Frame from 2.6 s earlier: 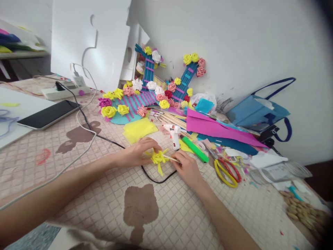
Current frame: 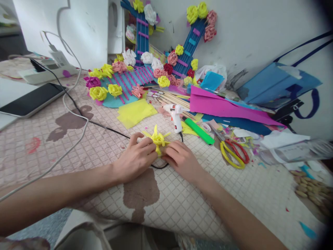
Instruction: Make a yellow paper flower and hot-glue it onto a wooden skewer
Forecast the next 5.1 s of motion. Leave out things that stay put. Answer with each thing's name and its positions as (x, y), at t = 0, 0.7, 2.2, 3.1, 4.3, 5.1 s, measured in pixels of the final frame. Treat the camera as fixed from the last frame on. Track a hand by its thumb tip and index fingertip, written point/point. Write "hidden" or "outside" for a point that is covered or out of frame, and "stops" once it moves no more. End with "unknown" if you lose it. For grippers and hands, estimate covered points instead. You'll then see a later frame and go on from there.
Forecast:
wooden skewer: hidden (178, 152) (178, 152) (178, 152) (175, 151) (198, 141)
left hand: (158, 155)/(152, 160) (159, 153)/(154, 157) (158, 152)/(153, 154) (157, 150)/(154, 152) (156, 147)/(156, 150) (151, 143)/(153, 145)
right hand: (164, 156)/(163, 158) (163, 155)/(163, 159) (162, 152)/(159, 156) (163, 151)/(160, 154) (178, 151)/(179, 151) (206, 148)/(204, 150)

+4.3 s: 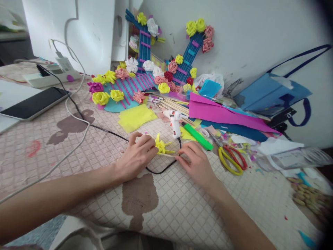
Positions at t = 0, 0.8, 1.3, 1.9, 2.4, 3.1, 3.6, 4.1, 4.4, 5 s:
yellow paper flower with loose petals: (161, 147) (158, 145) (153, 145) stops
wooden skewer: (174, 156) (197, 146) (188, 136) (188, 138) stops
white hot glue gun: (174, 120) (174, 120) (174, 120) (189, 129) (179, 161) (176, 160) (177, 160) (184, 165) (186, 167) (192, 163)
left hand: (156, 152)/(155, 155) (151, 148)/(152, 151) (146, 148)/(147, 151) (147, 148)/(148, 151) (149, 148)/(149, 150) (149, 148)/(149, 151) (149, 147)/(150, 150) (150, 148)/(152, 148) (151, 149)/(152, 147) (150, 149)/(157, 136)
right hand: (177, 157)/(178, 157) (204, 154)/(202, 155) (187, 138)/(188, 135) (184, 140)/(183, 141) (178, 170)/(185, 175) (177, 170)/(179, 173) (177, 170)/(180, 174) (182, 175)/(189, 182) (183, 176)/(189, 183) (187, 173)/(185, 174)

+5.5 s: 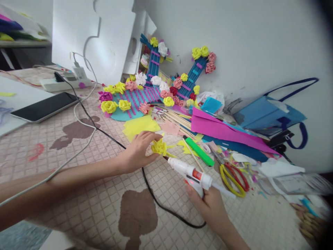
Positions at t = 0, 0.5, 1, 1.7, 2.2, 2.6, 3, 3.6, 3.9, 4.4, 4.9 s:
yellow paper flower with loose petals: (160, 147) (161, 146) (156, 134) (152, 140) (156, 150) (166, 159) (188, 177) (169, 155) (164, 152) (163, 154) (168, 162)
wooden skewer: (193, 156) (193, 156) (193, 156) (193, 156) (194, 153) (194, 152) (195, 155) (193, 156) (193, 154) (192, 156) (200, 155)
white hot glue gun: (190, 174) (188, 174) (187, 169) (168, 124) (170, 126) stops
left hand: (157, 153)/(162, 141) (160, 152)/(164, 139) (154, 140)/(156, 127) (149, 145)/(151, 130) (152, 155)/(157, 138) (161, 164)/(167, 145) (180, 181)/(191, 161) (165, 159)/(171, 140) (160, 156)/(168, 141) (158, 155)/(166, 141) (163, 167)/(172, 150)
right hand: (187, 186)/(186, 188) (185, 185)/(184, 187) (185, 179)/(183, 175) (166, 129)/(168, 126) (183, 136)/(182, 130) (197, 156)/(197, 157) (197, 157)/(196, 159) (193, 157)/(193, 159) (192, 157)/(194, 160) (194, 158)/(194, 160) (192, 155)/(193, 157)

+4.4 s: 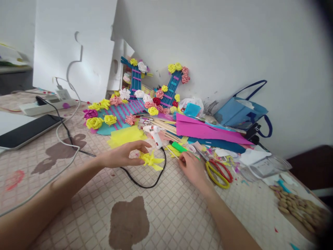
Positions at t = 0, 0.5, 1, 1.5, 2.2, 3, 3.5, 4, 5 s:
yellow paper flower with loose petals: (149, 160) (154, 166) (154, 166) (153, 167) (154, 169) (153, 168) (151, 162) (151, 166) (150, 166)
wooden skewer: (177, 158) (180, 155) (176, 161) (177, 155) (162, 164) (163, 163) (165, 159) (160, 164) (158, 166)
left hand: (144, 161)/(151, 147) (150, 171)/(157, 155) (149, 171)/(158, 152) (149, 172)/(158, 154) (149, 173)/(158, 155) (148, 172)/(157, 152) (146, 166)/(155, 147) (146, 167)/(156, 152) (148, 172)/(156, 156)
right hand: (181, 160)/(181, 162) (176, 157)/(177, 158) (173, 160)/(172, 162) (179, 158)/(178, 158) (164, 172)/(168, 175) (165, 170)/(166, 171) (168, 166)/(168, 168) (164, 170)/(165, 171) (163, 170)/(164, 173)

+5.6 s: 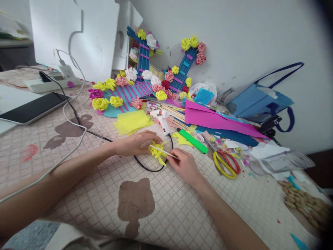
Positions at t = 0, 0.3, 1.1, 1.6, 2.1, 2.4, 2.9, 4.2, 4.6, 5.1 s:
wooden skewer: (165, 152) (165, 152) (176, 144) (178, 145) (184, 139) (184, 140) (181, 146) (170, 149) stops
left hand: (153, 152)/(163, 144) (153, 153)/(163, 143) (151, 152)/(161, 140) stops
right hand: (169, 157)/(169, 159) (169, 157)/(169, 159) (179, 148)/(178, 150) (177, 149)/(178, 150) (186, 145)/(188, 149) (186, 145)/(186, 147) (179, 149)/(180, 153) (171, 155)/(171, 157) stops

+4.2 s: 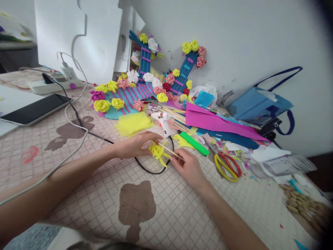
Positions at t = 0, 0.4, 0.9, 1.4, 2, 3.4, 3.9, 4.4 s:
wooden skewer: (171, 151) (171, 152) (171, 151) (171, 151) (172, 152) (170, 152) (169, 154) (163, 161)

